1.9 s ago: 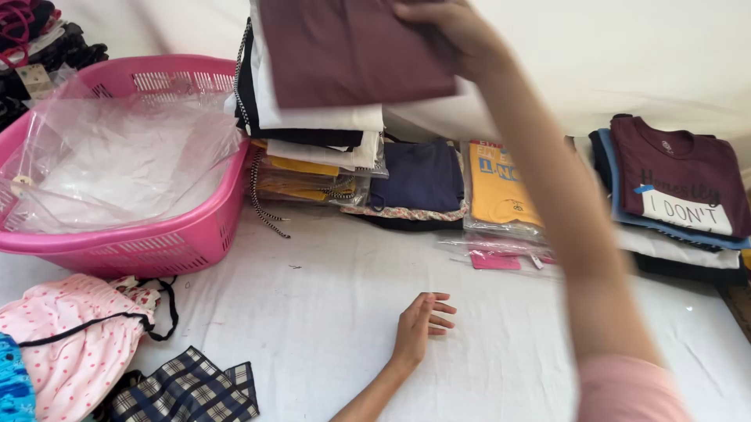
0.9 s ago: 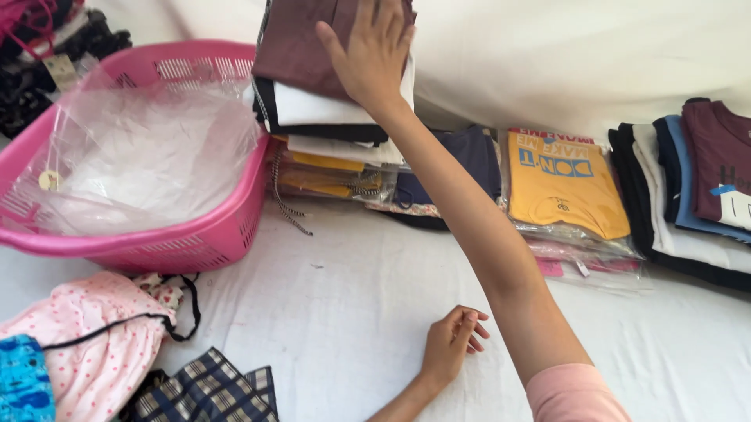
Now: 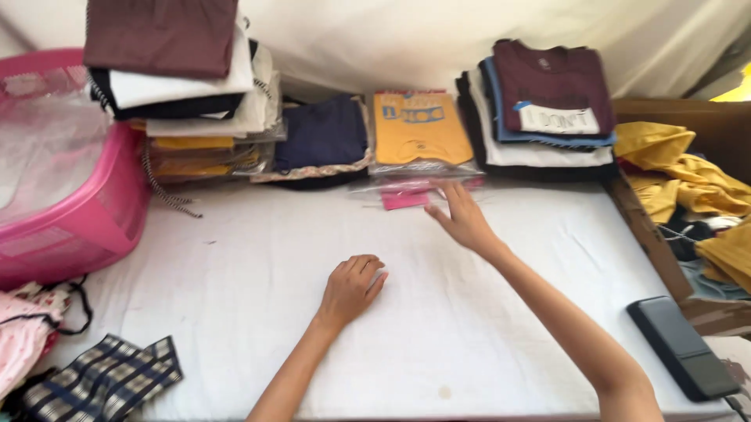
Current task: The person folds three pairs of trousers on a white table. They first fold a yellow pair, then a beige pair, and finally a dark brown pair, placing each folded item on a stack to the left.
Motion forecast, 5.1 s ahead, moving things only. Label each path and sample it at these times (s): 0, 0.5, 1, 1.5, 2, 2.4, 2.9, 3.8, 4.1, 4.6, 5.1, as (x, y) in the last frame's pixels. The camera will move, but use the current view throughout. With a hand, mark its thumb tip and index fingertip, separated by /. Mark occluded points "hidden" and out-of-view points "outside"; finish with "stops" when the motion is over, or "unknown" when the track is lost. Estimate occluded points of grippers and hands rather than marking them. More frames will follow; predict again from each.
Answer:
yellow cargo trousers: (729, 254) (729, 254) outside (730, 175) (561, 111) (447, 241) (437, 240) (466, 221) (436, 249) (438, 249) (430, 262)
left hand: (382, 277)/(378, 269) (478, 277)/(452, 244) (482, 284)/(462, 246) (487, 287)/(465, 249) (481, 237)/(418, 194) (355, 288)/(364, 265) (396, 237)/(387, 217) (319, 141)/(290, 149) (371, 224)/(352, 213) (370, 268)/(357, 259) (364, 307)/(342, 295)
right hand: (425, 208)/(431, 182) (540, 222)/(541, 212) (721, 249)/outside outside (661, 30)/(653, 17) (575, 204)/(578, 187) (518, 231)/(500, 204) (636, 149)/(650, 134) (572, 188)/(578, 178) (575, 234)/(572, 218) (557, 246)/(567, 233)

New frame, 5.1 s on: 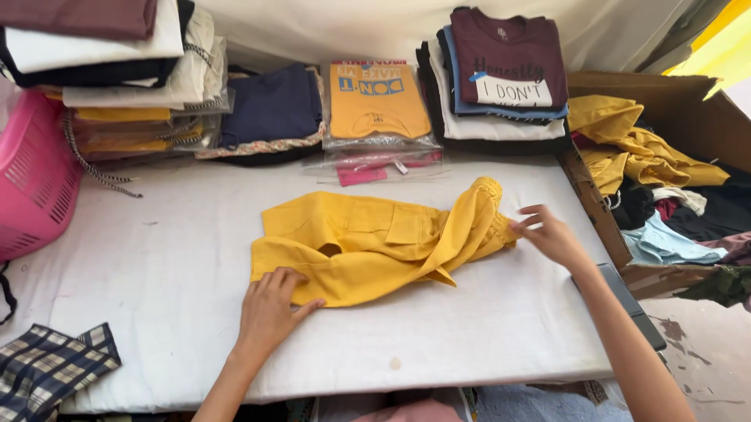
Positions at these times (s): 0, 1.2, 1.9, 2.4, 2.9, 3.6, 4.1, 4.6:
yellow cargo trousers: (387, 244) (390, 238) (403, 247) (419, 230) (424, 230) (434, 208) (439, 210) (438, 196)
left hand: (318, 290)/(296, 279) (275, 284)/(265, 278) (309, 264)/(299, 249) (286, 256)/(285, 242) (273, 251)/(276, 234) (393, 234)/(377, 187) (442, 200)/(418, 162) (358, 160)/(356, 157)
right hand: (513, 226)/(523, 213) (522, 184)/(525, 181) (534, 179)/(528, 173) (573, 167)/(565, 164) (588, 162)/(583, 154) (513, 183)/(523, 93) (501, 154)/(474, 101) (529, 97)/(533, 66)

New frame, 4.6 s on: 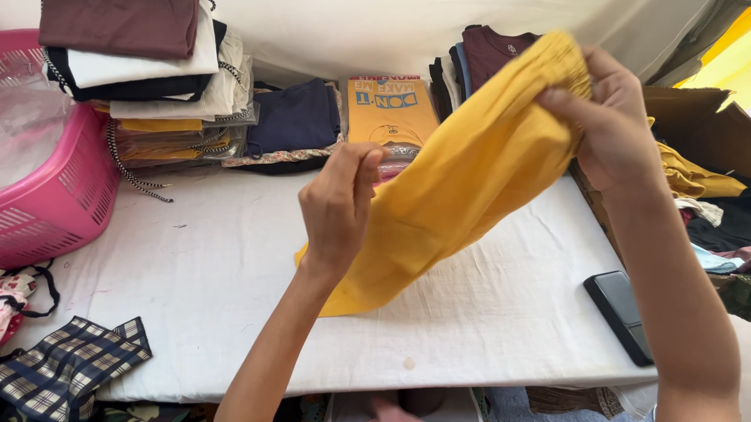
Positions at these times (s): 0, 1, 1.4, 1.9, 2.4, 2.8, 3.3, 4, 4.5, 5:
yellow cargo trousers: (452, 188) (417, 231) (431, 230) (447, 244) (440, 241) (456, 232) (437, 225) (437, 234) (435, 232) (432, 215)
left hand: (378, 155)/(377, 153) (297, 257)/(294, 253) (309, 230)/(313, 232) (342, 242)/(346, 236) (312, 225)/(312, 221) (322, 208)/(319, 202) (274, 249)/(264, 234) (297, 246)/(294, 247) (276, 209)/(271, 208) (286, 254)/(284, 251)
right hand: (536, 98)/(540, 71) (547, 219)/(567, 208) (571, 191)/(576, 169) (580, 218)/(593, 163) (542, 228)/(559, 213) (584, 184)/(577, 168) (570, 198)/(567, 184) (578, 203)/(577, 181) (580, 184)/(574, 162) (581, 215)/(572, 181)

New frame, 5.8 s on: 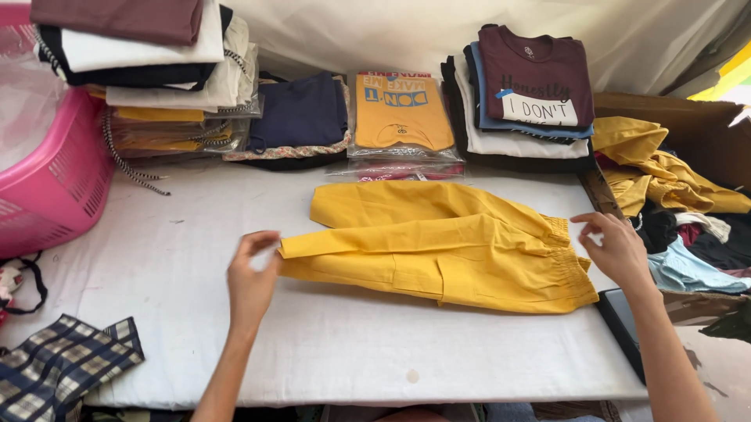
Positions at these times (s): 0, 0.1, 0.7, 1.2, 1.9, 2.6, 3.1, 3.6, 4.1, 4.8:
yellow cargo trousers: (444, 249) (434, 241) (431, 235) (419, 229) (425, 236) (425, 252) (426, 253) (422, 246) (437, 244) (420, 259)
left hand: (279, 254)/(270, 232) (252, 244)/(254, 230) (323, 253)/(320, 242) (269, 175)/(261, 177) (272, 305)/(297, 287) (326, 296)/(327, 268) (296, 270)/(282, 255) (348, 199)/(354, 196) (344, 167)/(340, 163) (272, 293)/(288, 281)
right hand: (576, 243)/(568, 226) (538, 243)/(535, 227) (537, 207)/(535, 199) (536, 243)/(534, 228) (554, 273)/(546, 265) (511, 271)/(514, 236) (534, 241)/(541, 228) (535, 228)/(541, 223) (561, 217)/(562, 210) (530, 298)/(528, 271)

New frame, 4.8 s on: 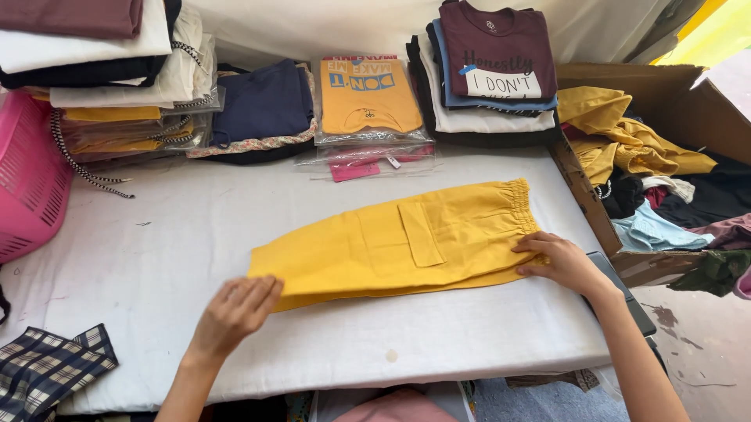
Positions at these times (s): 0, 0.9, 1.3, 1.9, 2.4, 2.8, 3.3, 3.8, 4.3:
yellow cargo trousers: (405, 246) (403, 245) (414, 233) (441, 127) (410, 229) (424, 229) (406, 224) (401, 241) (403, 245)
left hand: (259, 290)/(275, 276) (269, 289)/(274, 286) (272, 285)/(260, 269) (233, 197)/(229, 192) (236, 245)/(237, 231) (226, 216)/(233, 223) (275, 240)/(252, 226) (263, 265)/(242, 238) (278, 254)/(259, 223)
right hand: (517, 277)/(515, 250) (540, 243)/(533, 231) (558, 246)/(548, 242) (628, 137)/(648, 122) (590, 204)/(590, 194) (599, 136)/(608, 123) (512, 214)/(532, 203) (521, 239)/(534, 206) (507, 213)/(529, 176)

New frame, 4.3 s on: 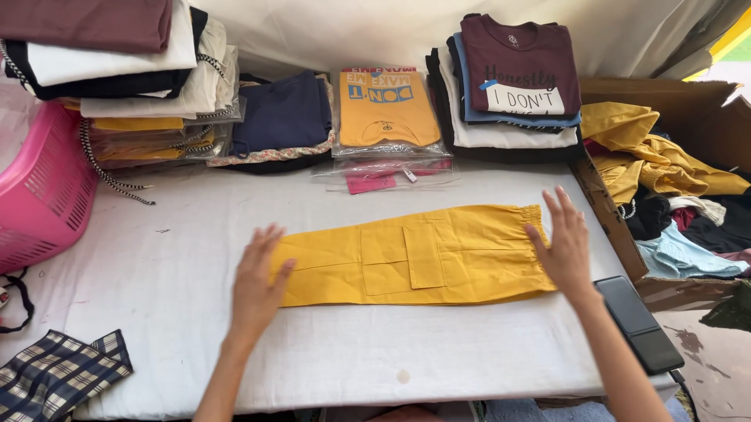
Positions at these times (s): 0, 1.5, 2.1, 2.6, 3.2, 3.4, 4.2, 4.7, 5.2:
yellow cargo trousers: (417, 257) (405, 259) (410, 242) (438, 264) (415, 250) (412, 250) (418, 249) (414, 253) (410, 249)
left hand: (291, 262)/(273, 231) (261, 308)/(258, 292) (261, 237)/(252, 236) (214, 241)/(216, 238) (283, 251)/(264, 226) (278, 247)/(258, 225) (285, 254)/(269, 236) (283, 308)/(284, 292) (275, 293)/(273, 287)
right hand: (523, 227)/(547, 190) (533, 296)/(523, 267) (530, 290)/(526, 257) (645, 240)/(656, 218) (532, 220)/(542, 194) (528, 223)/(537, 197) (406, 287)/(408, 239) (545, 287)/(534, 262) (546, 273)/(536, 251)

